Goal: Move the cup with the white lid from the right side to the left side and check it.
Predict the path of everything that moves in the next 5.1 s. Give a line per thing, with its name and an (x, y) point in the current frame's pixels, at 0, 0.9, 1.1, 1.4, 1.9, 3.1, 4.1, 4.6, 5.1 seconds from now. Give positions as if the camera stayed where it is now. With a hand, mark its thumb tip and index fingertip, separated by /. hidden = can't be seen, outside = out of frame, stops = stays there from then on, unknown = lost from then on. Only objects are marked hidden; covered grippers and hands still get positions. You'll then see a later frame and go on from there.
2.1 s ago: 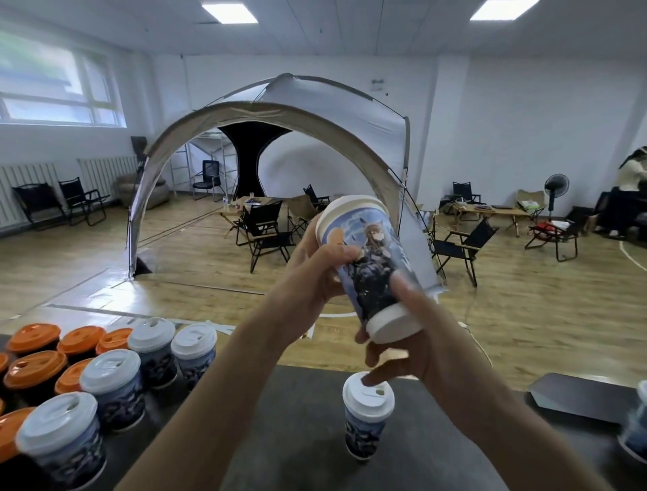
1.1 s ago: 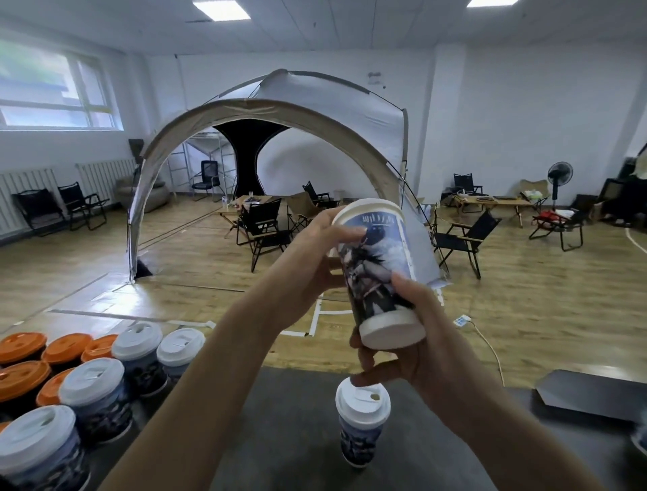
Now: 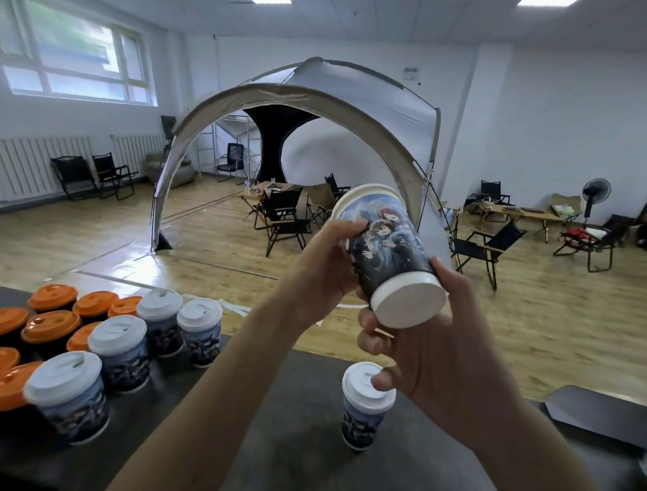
blue illustrated paper cup with white lid: (387, 255) (387, 269) (368, 267) (360, 305) (266, 328) (177, 364) stops
blue illustrated paper cup with white lid: (366, 406) (366, 406) (366, 406) (366, 406) (366, 406) (366, 406) (373, 398) (375, 408) (378, 415)
left hand: (372, 224)/(392, 227) (375, 243)/(374, 235) (354, 249)/(356, 238) (296, 297)/(334, 294) (224, 337)/(273, 327) (203, 380)/(158, 368) (372, 368)/(373, 365) (347, 377)/(371, 381) (364, 378)/(381, 380)
right hand: (427, 258)/(350, 290) (431, 270)/(360, 310) (410, 268)/(354, 299) (387, 292)/(400, 284) (257, 338)/(293, 287) (225, 421)/(218, 406) (389, 466)/(388, 445) (355, 446)/(383, 411) (351, 451)/(381, 414)

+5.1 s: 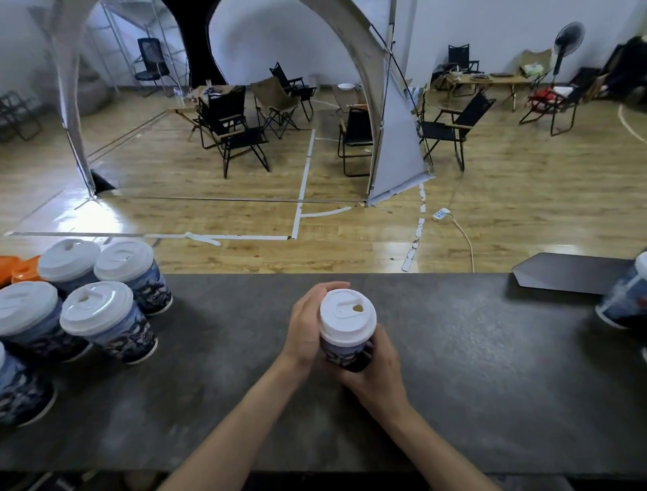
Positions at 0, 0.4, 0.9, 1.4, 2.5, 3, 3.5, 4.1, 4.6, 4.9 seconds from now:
left hand: (327, 295)/(348, 291) (332, 289)/(354, 297) (324, 291)/(350, 305) (327, 294)/(347, 302) (334, 301)/(357, 300) (337, 294)/(359, 296) (340, 294)/(364, 301) (335, 294)/(354, 298) (342, 291)/(363, 301) (338, 288)/(361, 300)

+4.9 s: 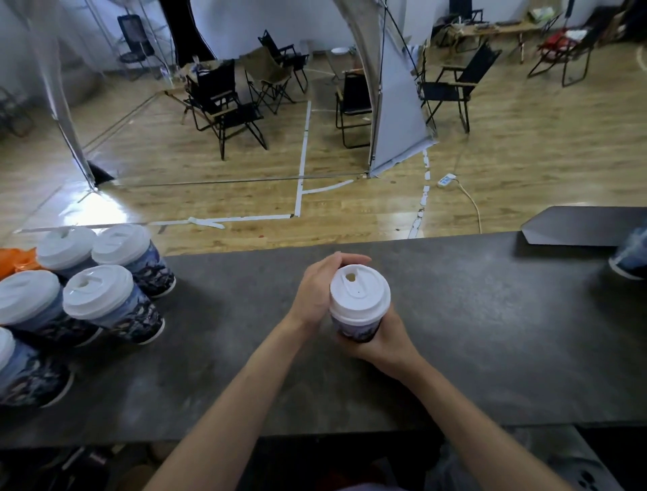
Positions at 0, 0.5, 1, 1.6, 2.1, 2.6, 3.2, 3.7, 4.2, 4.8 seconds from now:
blue illustrated paper cup with white lid: (359, 302) (359, 301) (355, 303) (359, 304) (364, 269) (356, 239) (359, 208) (320, 196) (305, 182) (326, 156)
left hand: (338, 256)/(363, 267) (339, 261)/(364, 265) (334, 274)/(354, 271) (338, 260)/(364, 269) (343, 221)/(357, 216) (339, 157)/(352, 134) (318, 134)/(344, 111) (305, 151)/(309, 89) (286, 121)/(314, 46) (316, 130)/(314, 62)
right hand: (337, 338)/(357, 286) (341, 337)/(357, 285) (331, 338)/(359, 286) (342, 339)/(354, 288) (351, 269)/(342, 267) (329, 220)/(327, 218) (388, 143)/(296, 216) (316, 254)/(313, 217) (318, 200)/(278, 200) (336, 180)/(312, 184)

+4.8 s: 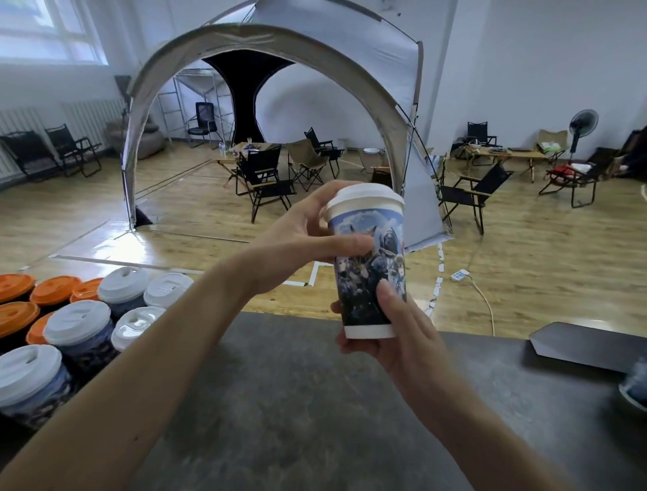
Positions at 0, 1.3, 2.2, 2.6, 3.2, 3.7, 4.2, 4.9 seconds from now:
left hand: (365, 244)/(368, 198) (371, 243)/(371, 201) (366, 230)/(365, 202) (379, 204)/(368, 204) (366, 220)/(362, 201) (368, 227)/(361, 199) (361, 184)/(369, 204) (365, 236)/(362, 197)
right hand: (379, 285)/(353, 276) (373, 284)/(354, 292) (390, 270)/(347, 273) (370, 285)/(370, 275) (376, 286)/(359, 275) (385, 256)/(340, 272) (357, 286)/(371, 272) (405, 283)/(336, 281)

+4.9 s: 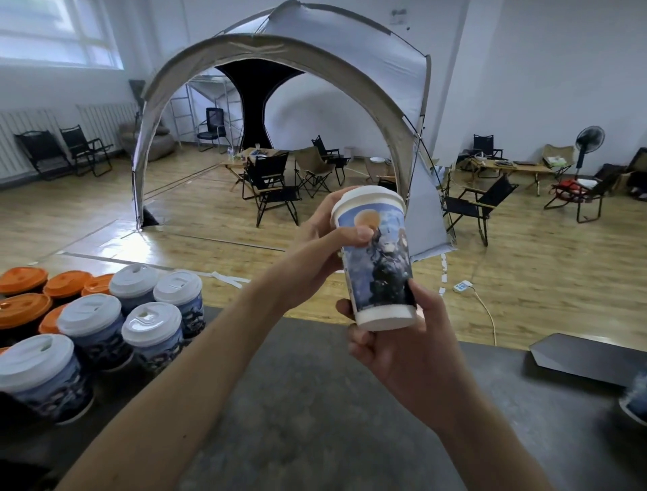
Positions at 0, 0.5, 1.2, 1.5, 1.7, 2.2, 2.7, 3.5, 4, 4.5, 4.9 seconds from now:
blue illustrated paper cup with white lid: (375, 258) (376, 278) (365, 316) (360, 310) (332, 342) (164, 408) (130, 394) hidden hidden hidden hidden
blue illustrated paper cup with white lid: hidden hidden hidden hidden hidden hidden hidden outside outside outside (501, 407)
blue illustrated paper cup with white lid: hidden hidden hidden hidden hidden hidden hidden outside outside outside (592, 458)
left hand: (371, 239)/(369, 202) (382, 263)/(372, 218) (333, 309)/(379, 325) (298, 301)/(352, 306) (281, 300)/(291, 297) (173, 428)/(128, 405) (135, 417)/(91, 403) (440, 431)/(414, 384) outside outside (539, 434)/(515, 393)
right hand: (408, 282)/(343, 280) (384, 294)/(364, 290) (340, 306)/(377, 273) (344, 316)/(382, 284) (317, 399)/(347, 347) (140, 450)/(143, 403) (124, 425)/(123, 393) (505, 405)/(510, 375) outside outside (583, 482)/(620, 428)

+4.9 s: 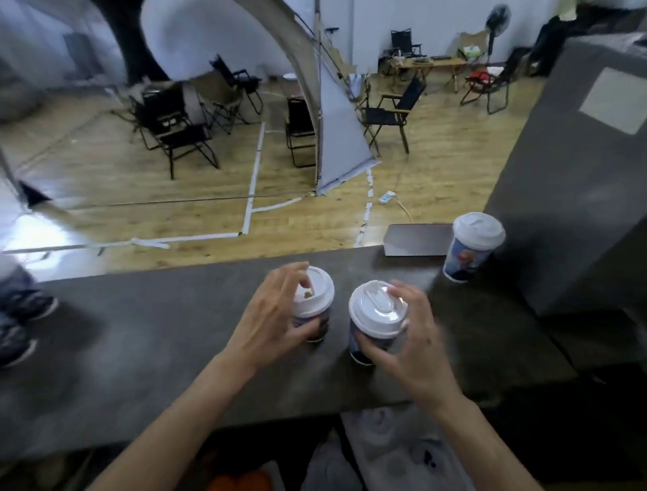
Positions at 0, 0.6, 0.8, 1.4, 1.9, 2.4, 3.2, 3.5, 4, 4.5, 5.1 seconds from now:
blue illustrated paper cup with white lid: (311, 302) (171, 310) (167, 309) stops
blue illustrated paper cup with white lid: (376, 321) (256, 306) (254, 306) (243, 305) stops
blue illustrated paper cup with white lid: (472, 246) (472, 246) (472, 246) (472, 246) (472, 247) (339, 282) (343, 330) (343, 325) (340, 322) (341, 324) (334, 321)
left hand: (322, 316)/(309, 288) (166, 320)/(154, 290) (165, 324)/(154, 293) (320, 278)/(313, 252) (392, 265)/(385, 242) (291, 284)/(294, 267) (307, 307)/(328, 297) (306, 305)/(328, 303) (316, 303)/(334, 298) (325, 292)/(347, 298) (306, 293)/(333, 298)
right hand: (360, 342)/(385, 293) (229, 326)/(254, 278) (227, 328)/(250, 279) (358, 273)/(373, 247) (453, 251)/(489, 228) (319, 292)/(352, 248) (315, 371)/(341, 315) (310, 370)/(330, 318) (312, 361)/(337, 314) stops

